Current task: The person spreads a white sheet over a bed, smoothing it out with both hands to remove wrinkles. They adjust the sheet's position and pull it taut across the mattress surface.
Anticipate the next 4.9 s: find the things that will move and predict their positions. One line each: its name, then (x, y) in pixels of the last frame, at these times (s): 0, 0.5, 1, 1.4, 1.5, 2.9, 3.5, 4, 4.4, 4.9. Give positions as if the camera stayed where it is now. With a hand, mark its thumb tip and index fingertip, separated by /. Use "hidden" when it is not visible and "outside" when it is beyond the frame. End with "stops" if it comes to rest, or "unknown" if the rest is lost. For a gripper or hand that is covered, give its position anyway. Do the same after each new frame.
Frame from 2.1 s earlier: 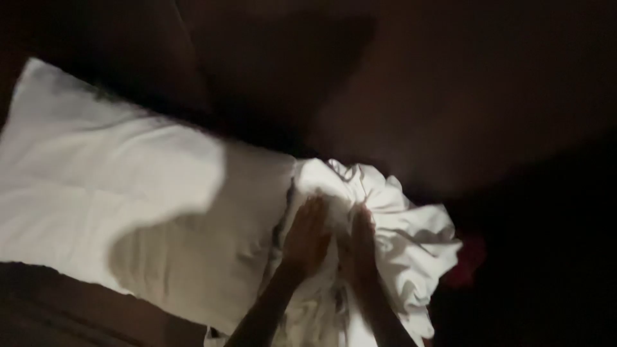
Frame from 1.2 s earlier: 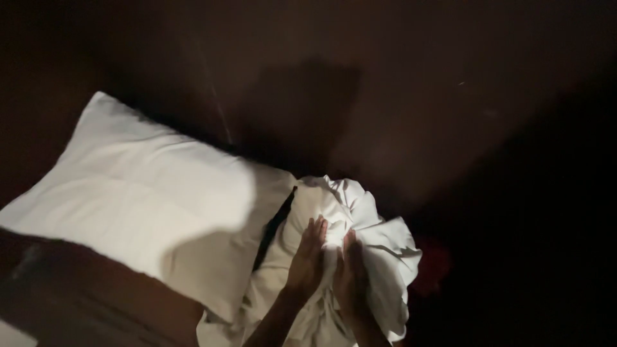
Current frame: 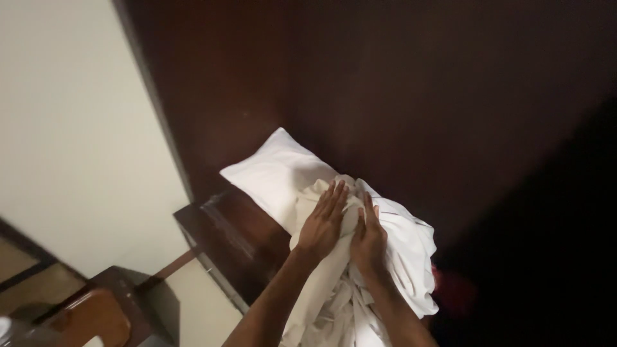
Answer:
large white sheet: (352, 265) (355, 213) (310, 261) (242, 333) (227, 346) outside stops
left hand: (343, 211)/(346, 185) (328, 165)/(322, 140) (265, 197)/(249, 175) (158, 271)/(131, 246) (138, 290)/(110, 263) outside outside/(326, 331) outside outside outside
right hand: (360, 213)/(366, 193) (346, 159)/(346, 147) (278, 189)/(273, 171) (183, 261)/(175, 235) (167, 278)/(159, 252) outside/(220, 330) (392, 326)/(385, 288) outside outside outside

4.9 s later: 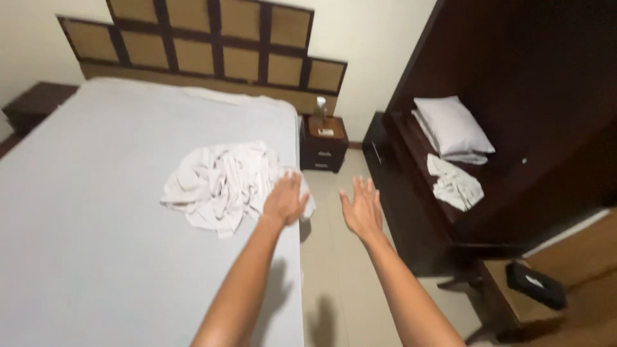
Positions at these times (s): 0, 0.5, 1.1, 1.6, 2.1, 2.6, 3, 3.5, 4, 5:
large white sheet: (231, 186) (231, 186) (231, 186) (231, 186) (231, 186) (232, 203) (228, 192) (218, 198) (219, 204) (221, 221)
left hand: (307, 199)/(295, 180) (282, 211)/(272, 190) (181, 194)/(174, 176) (177, 232)/(174, 215) (202, 238)/(198, 221) (212, 253)/(210, 237) (204, 263)/(204, 246) (189, 288)/(190, 271) (175, 307)/(173, 283) (215, 265)/(220, 243)
right hand: (341, 192)/(357, 177) (315, 207)/(332, 192) (239, 202)/(260, 186) (221, 224)/(240, 210) (217, 242)/(235, 230) (223, 258)/(229, 240) (219, 262)/(227, 250) (198, 294)/(211, 280) (203, 303)/(224, 286) (220, 273)/(227, 256)

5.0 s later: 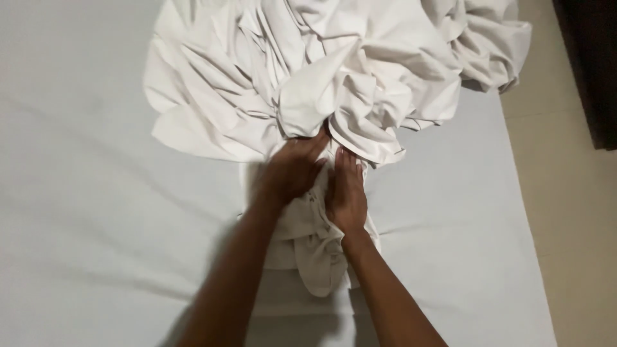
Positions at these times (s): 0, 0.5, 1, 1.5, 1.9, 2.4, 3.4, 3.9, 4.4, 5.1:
large white sheet: (328, 87) (340, 55) (299, 75) (270, 104) (261, 127) (274, 142) (275, 157) (310, 113) (292, 134) (176, 199)
left hand: (324, 165)/(328, 127) (312, 181)/(317, 156) (302, 243)/(318, 214) (247, 275)/(264, 249) (167, 281)/(186, 252) (130, 278)/(148, 259) (213, 228)/(214, 188) (256, 190)/(265, 156) (250, 179)/(260, 156) (6, 224)/(21, 191)
right hand: (332, 178)/(342, 151) (321, 185)/(328, 164) (309, 264)/(312, 234) (257, 306)/(261, 273) (178, 299)/(184, 266) (165, 285)/(170, 264) (236, 246)/(271, 225) (291, 226)/(310, 195) (283, 216)/(300, 197) (91, 256)/(115, 228)

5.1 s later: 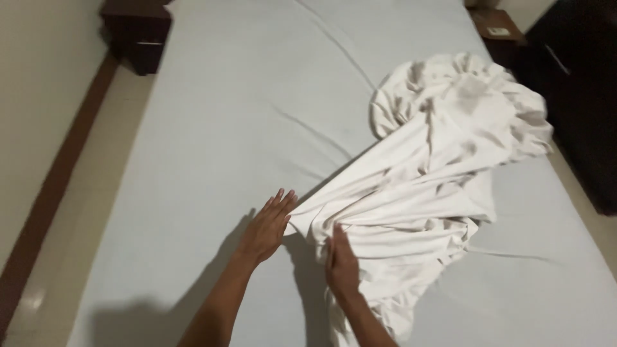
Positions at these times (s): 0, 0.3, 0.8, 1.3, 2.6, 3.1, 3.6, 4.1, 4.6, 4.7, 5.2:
large white sheet: (434, 178) (420, 151) (432, 180) (429, 185) (418, 214) (414, 218) (408, 220) (453, 212) (455, 203) (464, 186) (583, 174)
left hand: (288, 216)/(294, 196) (261, 230)/(271, 211) (275, 244)/(277, 226) (420, 244)/(416, 217) (312, 310)/(332, 289) (256, 324)/(276, 301) (377, 305)/(377, 274) (423, 292)/(434, 270) outside/(555, 327) outside/(577, 336) outside
right hand: (329, 242)/(337, 225) (292, 238)/(296, 222) (288, 254)/(306, 232) (441, 232)/(461, 221) (344, 313)/(351, 292) (284, 329)/(292, 302) (407, 321)/(425, 303) (430, 303)/(439, 286) outside/(576, 343) outside outside

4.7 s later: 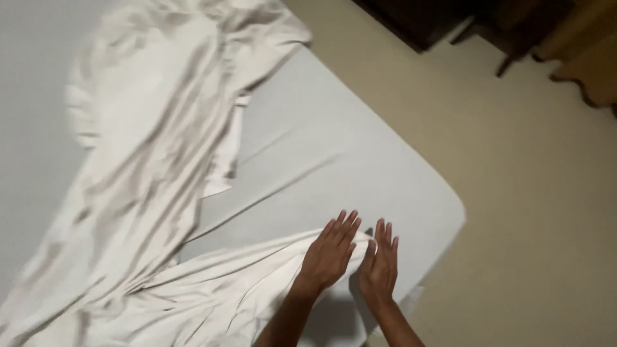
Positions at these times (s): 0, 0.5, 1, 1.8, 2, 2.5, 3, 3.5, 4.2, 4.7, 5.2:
large white sheet: (159, 188) (256, 87) (135, 124) (113, 207) (125, 208) (106, 190) (273, 175) (246, 177) (99, 209) (69, 170) (12, 156)
left hand: (353, 244)/(357, 218) (419, 217)/(436, 198) (371, 210)/(384, 188) (137, 230)/(111, 212) (147, 224)/(122, 206) (294, 232)/(296, 203) outside/(428, 340) outside (107, 237)/(90, 211) (53, 223)/(27, 198) (108, 132)/(90, 102)
right hand: (372, 242)/(380, 222) (432, 222)/(450, 212) (403, 218)/(425, 205) (146, 221)/(146, 194) (157, 216)/(157, 193) (306, 231)/(321, 211) outside outside (140, 226)/(151, 193) (84, 210)/(72, 190) (137, 103)/(142, 82)

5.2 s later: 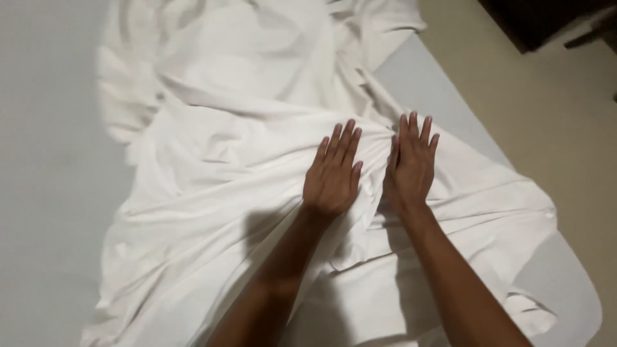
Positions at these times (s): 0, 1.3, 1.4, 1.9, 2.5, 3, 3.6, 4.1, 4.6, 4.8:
large white sheet: (289, 173) (280, 193) (280, 193) (307, 212) (273, 265) (269, 267) (208, 258) (203, 312) outside outside
left hand: (361, 164)/(357, 128) (322, 226)/(319, 189) (292, 234)/(282, 198) (242, 241)/(239, 210) (217, 272)/(215, 241) (224, 276)/(226, 246) (220, 277)/(222, 247) (221, 285)/(219, 255) outside/(157, 319) outside/(112, 336)
right hand: (396, 138)/(404, 116) (342, 186)/(357, 155) (291, 229)/(305, 190) (262, 235)/(271, 205) (236, 277)/(244, 245) (241, 283)/(252, 251) (240, 280)/(255, 252) (235, 290)/(245, 262) outside outside

